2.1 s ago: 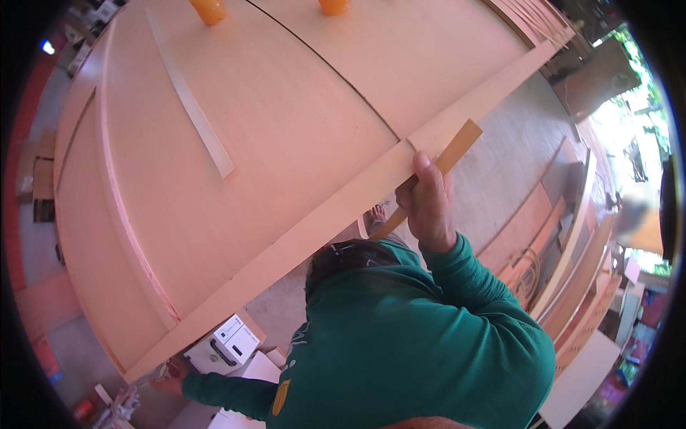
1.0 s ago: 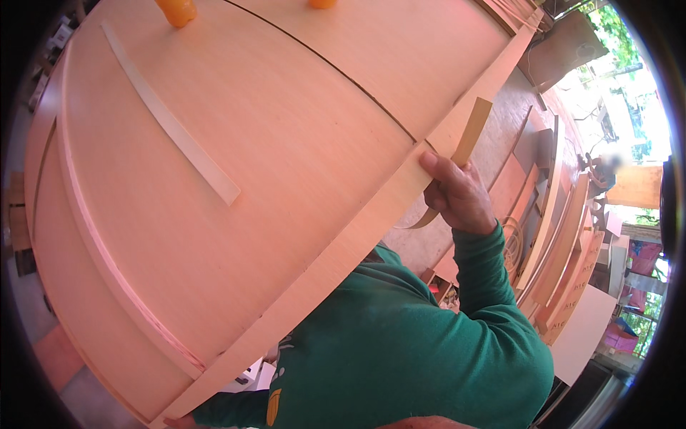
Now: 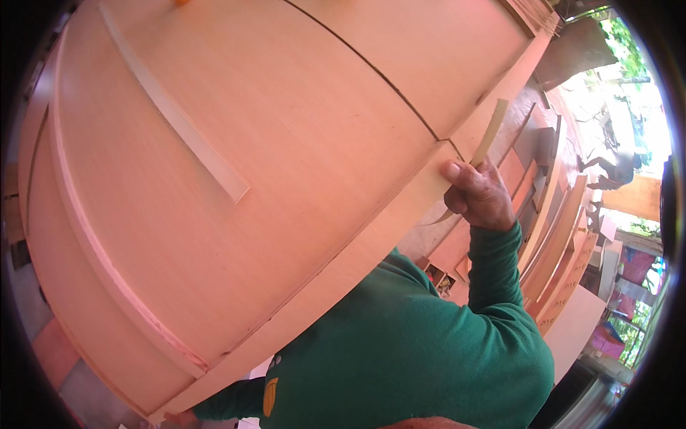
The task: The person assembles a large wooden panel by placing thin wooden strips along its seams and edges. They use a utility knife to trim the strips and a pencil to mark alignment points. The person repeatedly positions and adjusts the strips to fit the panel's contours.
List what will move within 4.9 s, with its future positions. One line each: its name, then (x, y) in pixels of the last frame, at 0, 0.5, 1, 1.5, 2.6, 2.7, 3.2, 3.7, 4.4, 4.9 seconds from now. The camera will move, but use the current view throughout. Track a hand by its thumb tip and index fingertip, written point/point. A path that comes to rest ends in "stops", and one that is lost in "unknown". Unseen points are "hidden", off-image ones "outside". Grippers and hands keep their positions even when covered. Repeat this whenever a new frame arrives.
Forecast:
long thin wood veneer edging strip: (481, 151) (453, 207) (455, 197) (397, 233) (536, 124) (527, 121) (477, 151) (470, 140) (479, 140) (478, 142)
left hand: (157, 410)/(149, 398) (171, 410)/(157, 392) (169, 416)/(155, 393) outside (420, 190)/(395, 150) (423, 199)/(404, 160) (441, 182)/(429, 139) (431, 168)/(428, 139) (430, 173)/(431, 142) (429, 175)/(429, 139)
right hand: (446, 159)/(445, 175) (478, 139)/(479, 166) (476, 121)/(468, 145) (476, 135)/(466, 150) (521, 114)/(509, 118) (512, 115)/(499, 118) (454, 168)/(433, 176) (443, 168)/(431, 178) (447, 175)/(428, 172) (446, 177)/(427, 168)

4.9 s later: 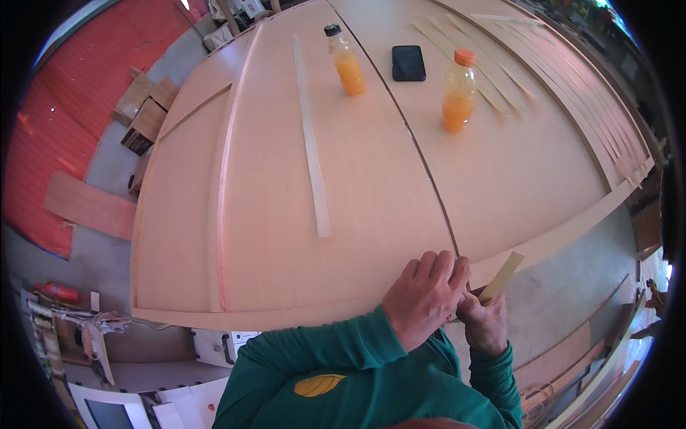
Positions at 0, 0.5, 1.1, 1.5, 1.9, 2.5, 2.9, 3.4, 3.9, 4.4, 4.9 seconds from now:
long thin wood veneer edging strip: (499, 279) (471, 320) (425, 328) (374, 308) (320, 294) (295, 305) (298, 305) (327, 308) (359, 295) (359, 294) (353, 288)
left hand: (448, 289)/(457, 262) (476, 332)/(518, 296) (319, 335)/(325, 320) (273, 315)/(281, 306) (248, 300)/(251, 293) (239, 312)/(242, 307) (238, 312)/(240, 310) (237, 316)/(239, 313) (232, 312)/(232, 308) stops
right hand: (457, 294)/(454, 285) (457, 348)/(462, 310) (510, 323)/(499, 312) (478, 271)/(454, 278) (399, 264)/(378, 264) (384, 285)/(363, 283) (403, 287)/(374, 282) (475, 290)/(451, 277) (473, 257)/(461, 256) (482, 255)/(465, 256) (463, 279)/(453, 260)

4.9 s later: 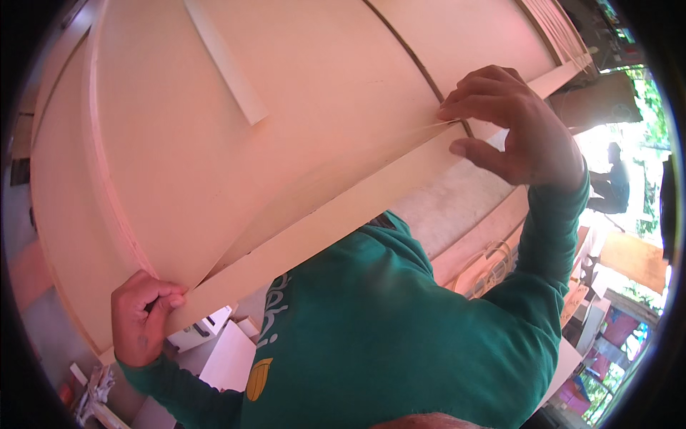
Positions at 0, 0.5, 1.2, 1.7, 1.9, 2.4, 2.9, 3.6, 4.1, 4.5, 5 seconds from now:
long thin wood veneer edging strip: (327, 182) (288, 224) (283, 216) (352, 165) (359, 172) (374, 162) (369, 160) (308, 205) (285, 223) (305, 217) (338, 193)
left hand: (179, 300)/(175, 291) (180, 300)/(178, 294) (171, 292)/(169, 292) (164, 297)/(159, 301) (163, 296)/(159, 302) (161, 295)/(159, 300) (157, 297)/(158, 300) (165, 298)/(166, 297) (173, 295)/(169, 289) (176, 303)/(171, 296) (167, 305)/(164, 302)
right hand: (466, 135)/(450, 113) (461, 132)/(432, 122) (467, 120)/(443, 113) (479, 106)/(461, 93) (483, 112)/(473, 108) (480, 106)/(470, 109) (482, 105)/(466, 105) (468, 106)/(457, 103) (461, 118)/(462, 118) (461, 134)/(447, 125) (446, 131)/(435, 128)

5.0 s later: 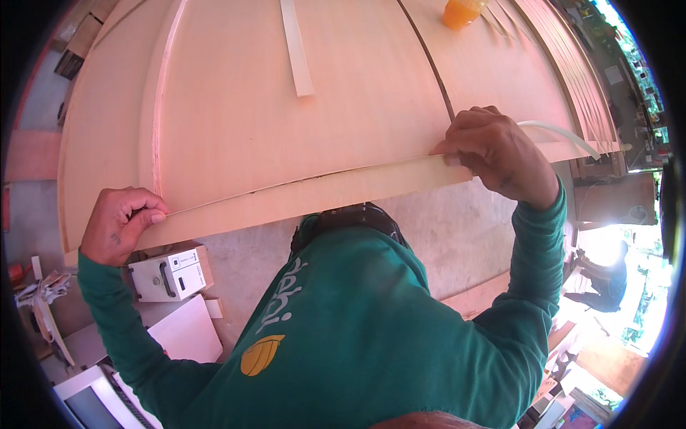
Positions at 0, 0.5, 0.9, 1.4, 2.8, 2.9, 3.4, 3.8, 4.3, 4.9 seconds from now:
long thin wood veneer edging strip: (348, 171) (361, 170) (391, 153) (410, 148) (449, 146) (454, 136) (455, 132) (450, 132) (445, 139) (455, 144)
short yellow pencil: hidden hidden hidden hidden hidden hidden hidden (560, 228) (515, 169) (488, 157)
left hand: (159, 216)/(157, 213) (152, 215)/(152, 213) (148, 223)/(148, 203) (413, 153)/(411, 131) (439, 153)/(422, 149) (444, 143)/(425, 138) (448, 138)/(427, 130) (445, 139)/(426, 130) (439, 144)/(423, 137) (447, 149)/(439, 135)
right hand: (454, 155)/(445, 149) (459, 159)/(447, 152) (448, 157)/(438, 151) (433, 148)/(427, 144) unknown

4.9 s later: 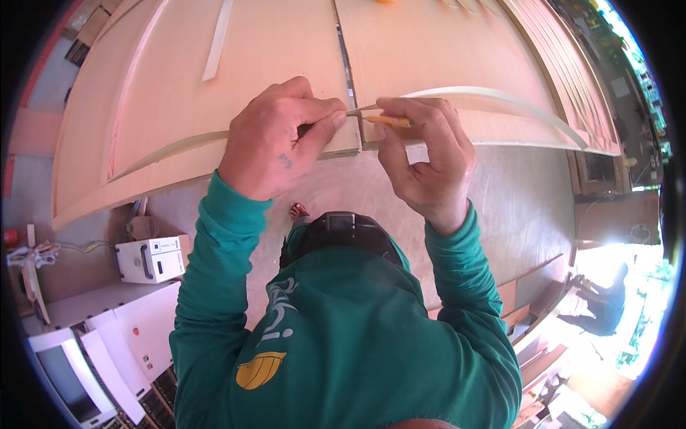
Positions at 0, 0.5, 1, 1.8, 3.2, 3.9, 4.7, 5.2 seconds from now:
long thin wood veneer edging strip: (352, 112) (352, 111) (358, 109) (264, 133) (211, 143) (247, 135) (301, 117) (291, 122)
short yellow pencil: (386, 120) (373, 176) (442, 116) hidden hidden hidden hidden hidden
left hand: (338, 117)/(334, 104) (337, 118)/(337, 101) (342, 116)/(339, 116) (188, 157)/(196, 144) (111, 176)/(117, 171) (104, 182)/(107, 180) (107, 173)/(106, 178) (108, 172)/(109, 176)
right hand: (386, 130)/(388, 111) (369, 184)/(385, 181) (429, 128)/(428, 113) (378, 114)/(376, 108) (404, 116)/(387, 110) (364, 114)/(367, 106) (368, 105)/(368, 103) (378, 115)/(367, 113)

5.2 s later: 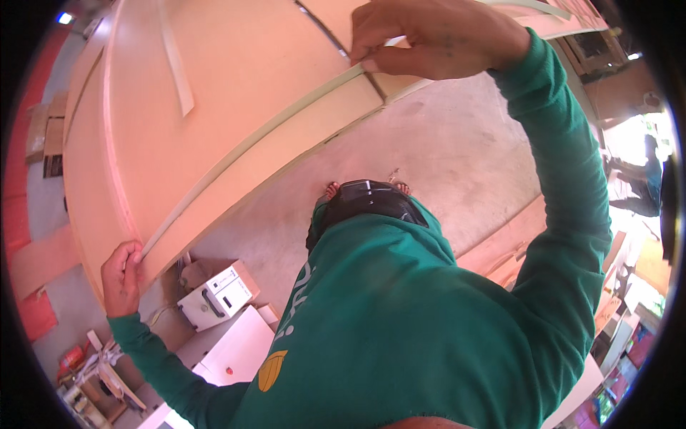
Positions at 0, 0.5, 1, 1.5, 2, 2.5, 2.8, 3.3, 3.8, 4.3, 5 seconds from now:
long thin wood veneer edging strip: (295, 109) (292, 113) (294, 115) (291, 114) (289, 111) (310, 94) (339, 68) (349, 60) (346, 63) (350, 58) (347, 62)
short yellow pencil: hidden hidden hidden hidden hidden hidden hidden hidden hidden (463, 67) (390, 96)
left hand: (135, 250)/(139, 253) (135, 250)/(139, 251) (135, 255)/(139, 255) (135, 252)/(137, 249) (133, 256)/(136, 255) (206, 150)/(181, 114) (340, 79)/(319, 76) (340, 77)/(330, 63) stops
right hand: (384, 62)/(370, 65) (383, 60)/(352, 69) (386, 62)/(356, 68) (383, 65)/(358, 70) (376, 71)/(358, 74) (369, 66)/(357, 64) (359, 65)/(346, 63) (380, 62)/(346, 47) (494, 31)/(471, 26) (429, 73)/(460, 62) (385, 96)/(395, 88)

